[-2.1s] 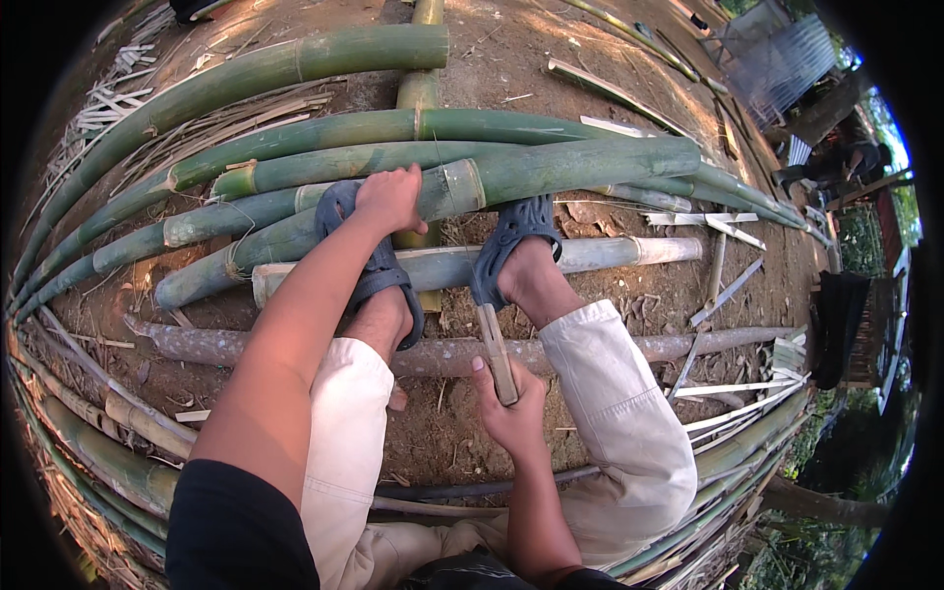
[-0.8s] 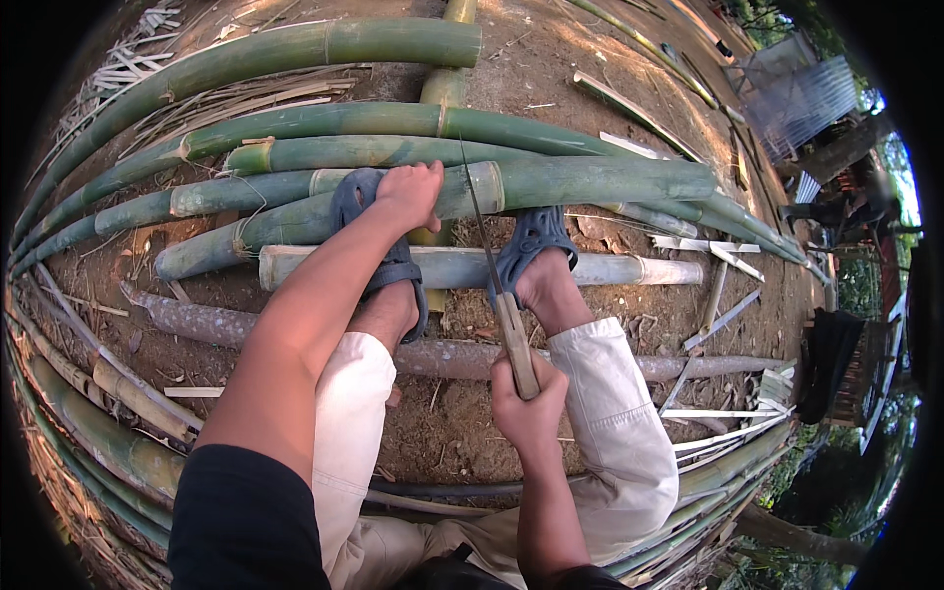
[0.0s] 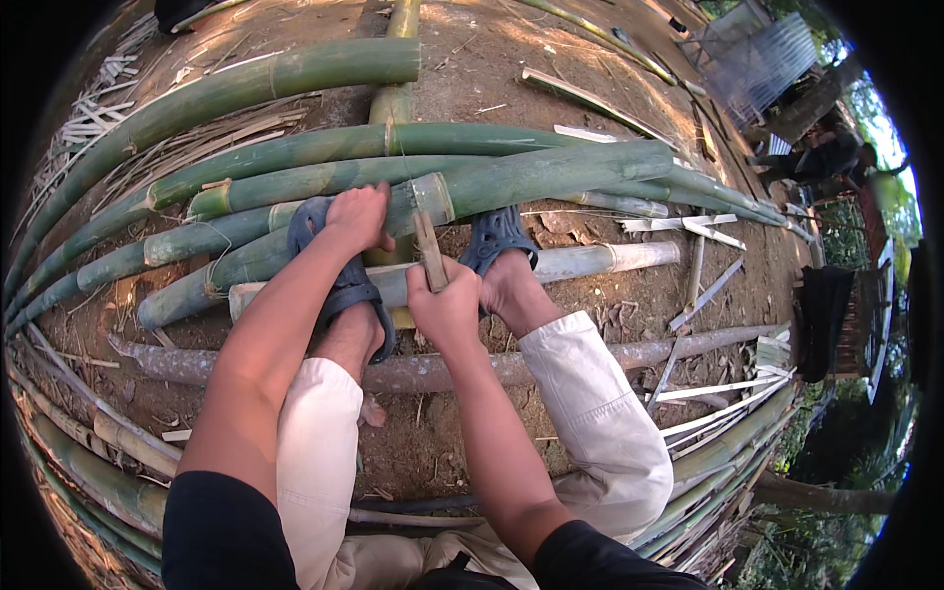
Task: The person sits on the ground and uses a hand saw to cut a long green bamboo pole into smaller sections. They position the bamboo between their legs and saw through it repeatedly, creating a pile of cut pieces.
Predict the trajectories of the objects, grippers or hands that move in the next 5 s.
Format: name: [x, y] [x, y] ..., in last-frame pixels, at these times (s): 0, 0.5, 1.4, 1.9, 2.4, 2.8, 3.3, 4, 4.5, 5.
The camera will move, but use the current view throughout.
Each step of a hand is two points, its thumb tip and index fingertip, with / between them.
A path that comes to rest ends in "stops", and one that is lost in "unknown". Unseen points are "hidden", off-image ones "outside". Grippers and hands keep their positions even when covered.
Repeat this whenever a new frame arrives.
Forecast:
hand saw with wooden handle: [420, 215] [440, 314] [414, 205] [429, 272] [424, 263] [420, 261] [424, 260] [448, 331] [457, 331] [546, 351]
right hand: [417, 277]/[424, 292] [440, 386]/[445, 382] [409, 264]/[412, 261] [429, 341]/[435, 340] [420, 327]/[425, 328] [418, 326]/[422, 330] [417, 337]/[423, 323] [444, 383]/[444, 388] [462, 392]/[463, 399] [550, 468]/[546, 480]

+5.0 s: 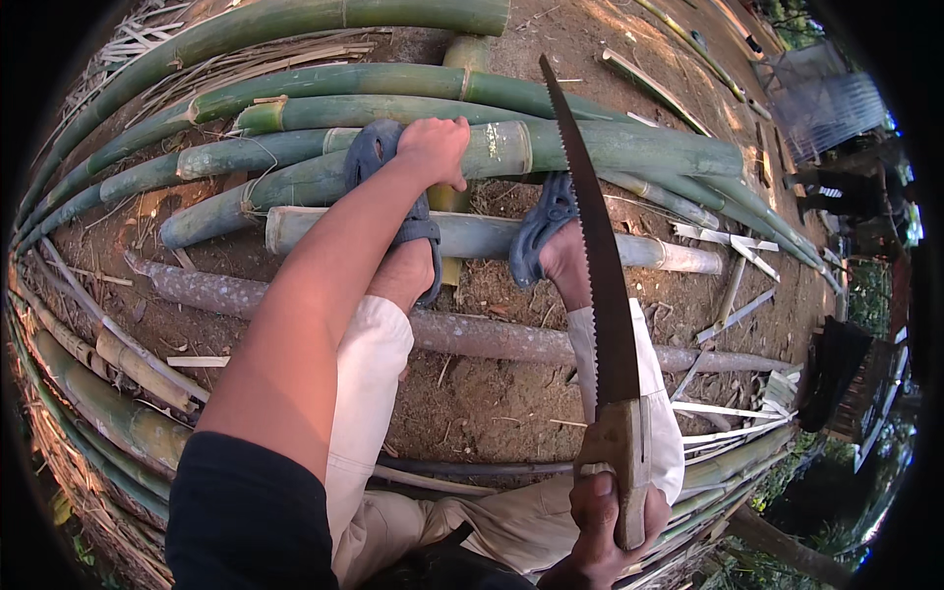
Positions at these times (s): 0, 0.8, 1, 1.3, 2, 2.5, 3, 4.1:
hand saw with wooden handle: [614, 339] [505, 180] [506, 176] [507, 234] [508, 229] [512, 165] [507, 178] [516, 290]
left hand: [455, 191]/[450, 132] [452, 192]/[444, 142] [455, 191]/[446, 142] [454, 191]/[445, 141] [452, 189]/[445, 142] [459, 193]/[455, 148] [452, 189]/[442, 153] [455, 186]/[444, 149]
right hand: [594, 461]/[585, 472] [503, 236]/[502, 245] [502, 231]/[500, 239] [498, 298]/[495, 299] [502, 288]/[500, 295] [501, 238]/[499, 247] [497, 250]/[495, 256] [503, 336]/[500, 334]

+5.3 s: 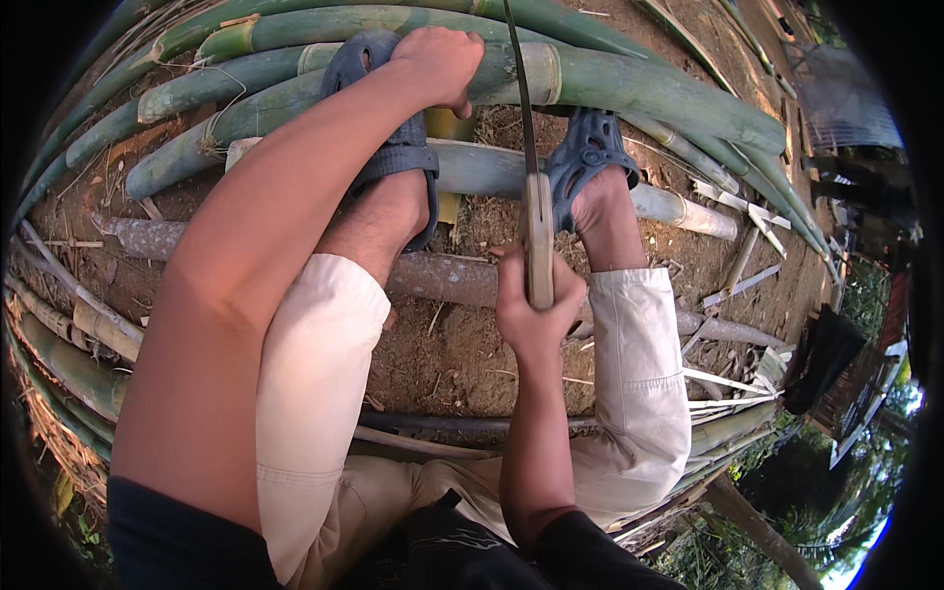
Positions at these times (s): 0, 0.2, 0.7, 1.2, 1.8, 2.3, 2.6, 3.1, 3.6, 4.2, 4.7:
hand saw with wooden handle: [533, 171] [528, 82] [534, 96] [544, 212] [532, 97] [545, 242] [540, 106] [537, 99] [555, 81] [518, 112] [546, 95]
long green bamboo pole: [500, 72] [500, 68] [504, 75] [504, 74] [504, 69] [503, 73] [515, 63] [503, 72] [504, 69] [484, 71] [485, 56]
left hand: [464, 110]/[462, 54] [462, 109]/[459, 62] [463, 110]/[460, 58] [461, 110]/[461, 51] [467, 114]/[465, 60] [465, 108]/[463, 49] [473, 97]/[470, 43] [465, 107]/[463, 54] [464, 106]/[467, 48] [448, 103]/[460, 38] [454, 82]/[454, 30]
right hand: [513, 240]/[510, 257] [513, 148]/[511, 163] [515, 177]/[516, 194] [518, 271]/[514, 286] [516, 160]/[516, 172] [527, 313]/[523, 337] [514, 181]/[512, 189] [523, 170]/[526, 185] [537, 138]/[539, 175] [498, 165]/[496, 182] [530, 151]/[526, 166]

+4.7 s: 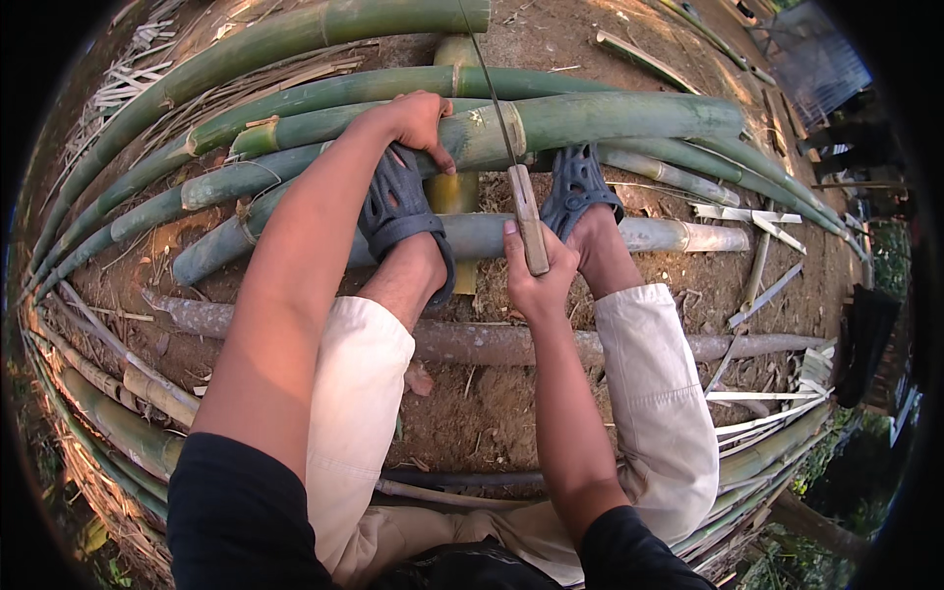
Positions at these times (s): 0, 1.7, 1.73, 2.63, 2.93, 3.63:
hand saw with wooden handle: [515, 167] [509, 220] [515, 252] [522, 274] [502, 160] [527, 270]
right hand: [511, 219]/[512, 231] [507, 284]/[505, 286] [509, 311]/[507, 313] [511, 327]/[509, 335] [498, 235]/[502, 251] [520, 327]/[519, 341]

